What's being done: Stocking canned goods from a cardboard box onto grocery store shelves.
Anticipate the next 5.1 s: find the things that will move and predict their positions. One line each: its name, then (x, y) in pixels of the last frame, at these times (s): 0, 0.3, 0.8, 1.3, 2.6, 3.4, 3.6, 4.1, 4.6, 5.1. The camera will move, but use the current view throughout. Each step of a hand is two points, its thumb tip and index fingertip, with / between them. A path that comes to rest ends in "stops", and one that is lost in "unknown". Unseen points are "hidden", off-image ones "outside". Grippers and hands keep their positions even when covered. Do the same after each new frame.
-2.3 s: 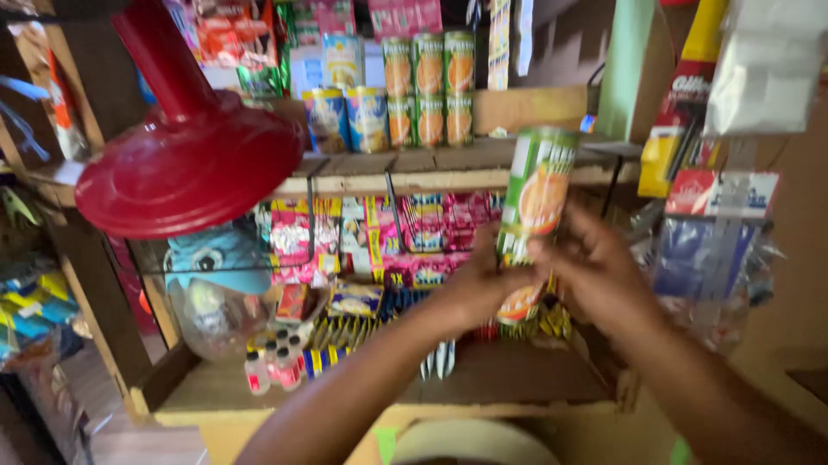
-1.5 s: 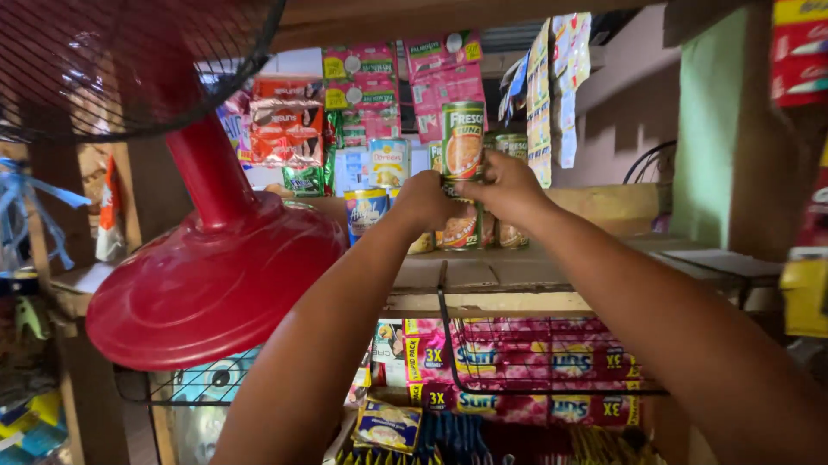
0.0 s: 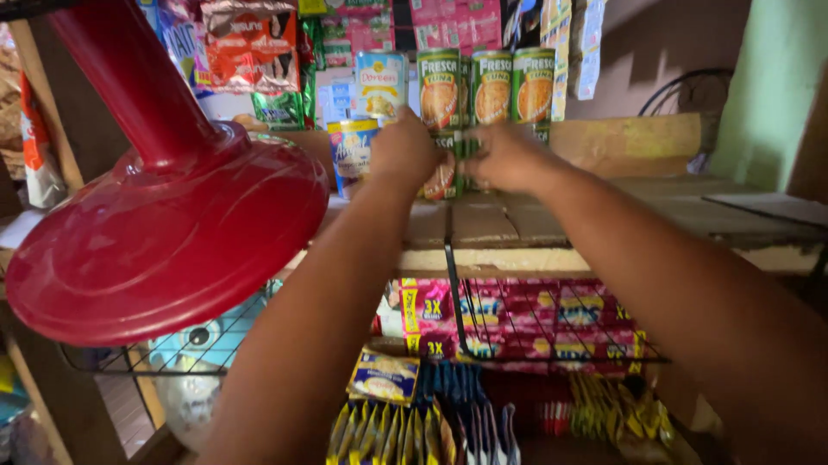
stack of two green Fresca tuna cans: (440, 124) (477, 65) stops
left hand: (449, 160)/(404, 124) (446, 166)/(428, 150) outside outside outside outside outside outside outside outside
right hand: (467, 174)/(470, 142) (498, 177)/(487, 147) outside outside outside outside outside outside outside outside

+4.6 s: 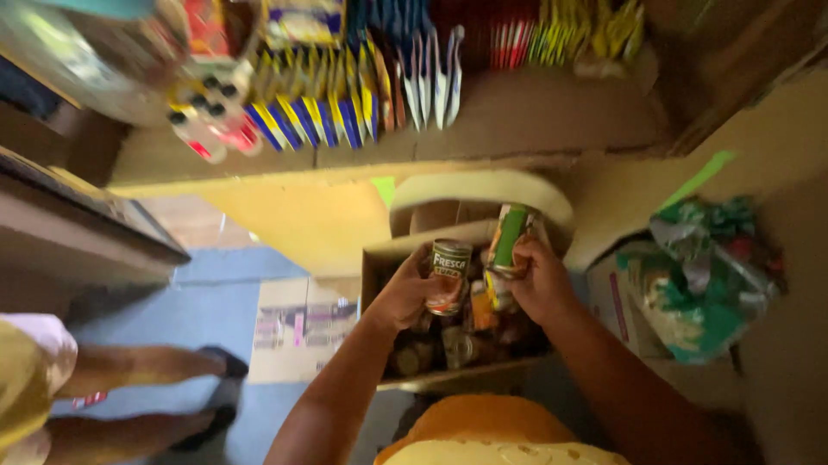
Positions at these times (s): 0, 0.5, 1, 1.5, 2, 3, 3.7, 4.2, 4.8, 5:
green Fresca tuna can: (512, 239) (510, 126) outside hidden hidden hidden hidden hidden hidden hidden
green Fresca tuna can: (448, 276) (484, 231) (538, 141) hidden hidden hidden hidden hidden hidden hidden
left hand: (452, 281)/(449, 251) (494, 238)/(487, 172) (538, 143)/(546, 33) unknown
right hand: (522, 247)/(510, 234) (486, 172)/(532, 85) (543, 12)/outside unknown

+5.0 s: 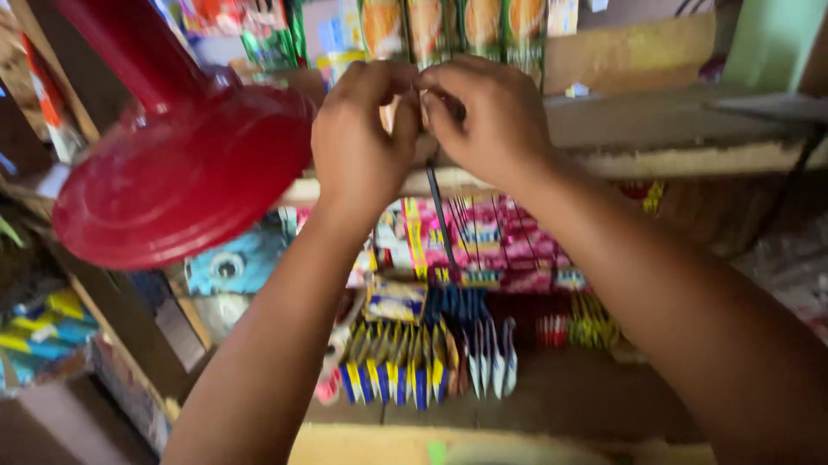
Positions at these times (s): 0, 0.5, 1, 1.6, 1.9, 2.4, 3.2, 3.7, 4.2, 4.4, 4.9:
green Fresca tuna can: hidden hidden outside outside outside outside (705, 80) (594, 61) outside outside outside
green Fresca tuna can: hidden hidden outside outside outside outside (595, 108) (510, 71) (525, 70) stops
left hand: (403, 100)/(403, 80) outside/(498, 457) outside outside outside outside (644, 155)/(589, 56) (533, 89)/(490, 64) (550, 98)/(488, 47) (546, 101)/(477, 52) (545, 96)/(477, 47)
right hand: (428, 98)/(428, 83) outside/(508, 461) outside outside outside outside (673, 118)/(688, 57) (578, 107)/(590, 58) outside outside outside

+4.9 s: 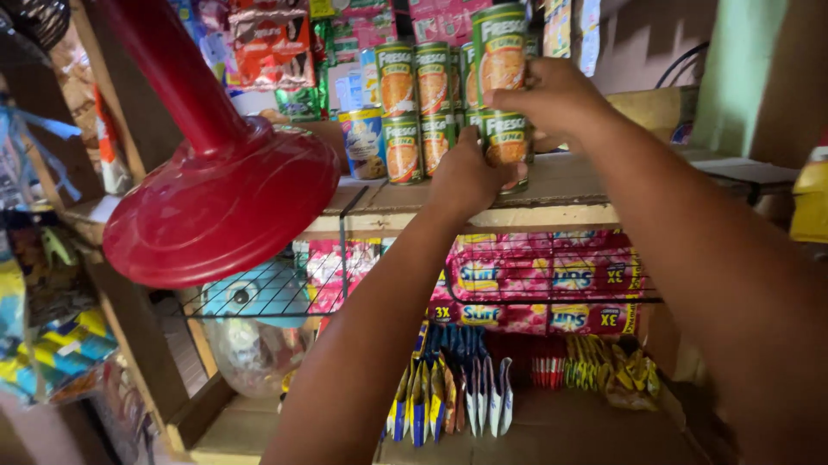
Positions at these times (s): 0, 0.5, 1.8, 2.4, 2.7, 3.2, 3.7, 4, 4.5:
green Fresca tuna can: (501, 57) (423, 57) hidden hidden hidden hidden hidden hidden hidden
green Fresca tuna can: (506, 150) (420, 143) hidden hidden hidden hidden hidden hidden hidden
left hand: (525, 170)/(472, 131) (430, 164)/(406, 130) (381, 241)/(370, 243) outside outside outside outside outside outside
right hand: (488, 100)/(495, 89) (413, 98)/(424, 74) (464, 294)/(457, 268) outside outside outside outside outside outside

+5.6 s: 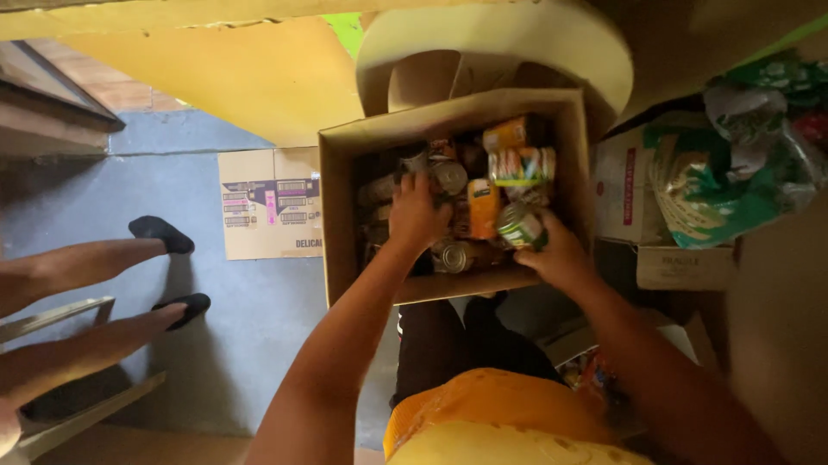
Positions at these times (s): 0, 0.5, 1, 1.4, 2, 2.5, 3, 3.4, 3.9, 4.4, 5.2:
green Fresca tuna can: (521, 227) (511, 239) (561, 224) (594, 229) (578, 224) (668, 40) hidden hidden hidden hidden hidden
green Fresca tuna can: hidden hidden hidden hidden (509, 185) (511, 158) hidden hidden hidden hidden hidden
yellow printed can: (521, 167) (465, 137) (471, 143) (471, 143) (471, 143) hidden hidden hidden hidden hidden hidden
left hand: (446, 210)/(427, 180) (442, 205)/(414, 179) (532, 189)/(542, 171) (528, 191)/(524, 183) (524, 196)/(492, 161) (527, 195)/(505, 108) unknown
right hand: (515, 255)/(530, 212) (516, 265)/(511, 220) (545, 243)/(556, 209) (586, 246)/(578, 235) (576, 234)/(573, 231) (566, 110)/outside unknown

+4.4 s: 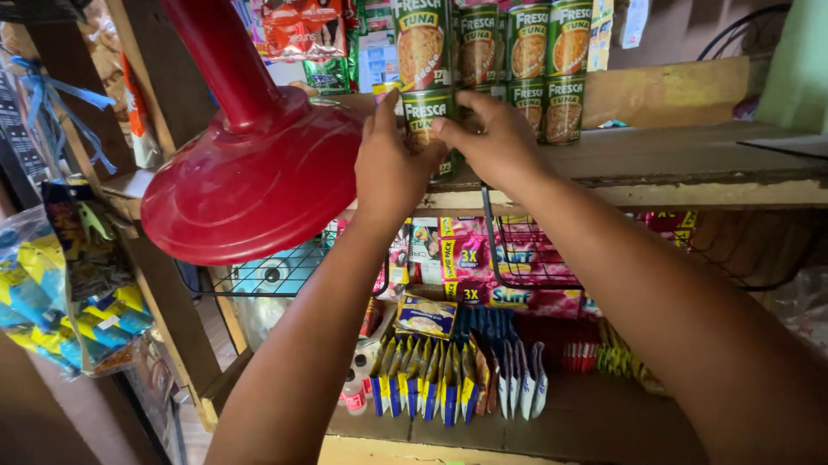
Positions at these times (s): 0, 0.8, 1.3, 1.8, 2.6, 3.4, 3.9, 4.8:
green Fresca tuna can: (423, 43) (452, 30) stops
green Fresca tuna can: (431, 132) (453, 129) stops
stack of two green Fresca tuna cans: (567, 74) (567, 74) (585, 73) (585, 62) (492, 83) (497, 72) stops
stack of two green Fresca tuna cans: (528, 76) (528, 76) (528, 76) (528, 76) (528, 76) (528, 76) (556, 69) (574, 48)
left hand: (443, 145)/(392, 92) (581, 152)/(563, 155) (605, 157)/(575, 161) (566, 91)/(560, 95) (531, 167)/(521, 169) (576, 136)/(570, 138) (591, 138)/(587, 142) (557, 157)/(535, 155)
right hand: (437, 123)/(460, 92) (568, 91)/(604, 61) (564, 92)/(581, 66) (570, 86)/(579, 77) (479, 104)/(493, 96) (535, 92)/(559, 93) (531, 92)/(545, 83) (543, 84)/(554, 67)

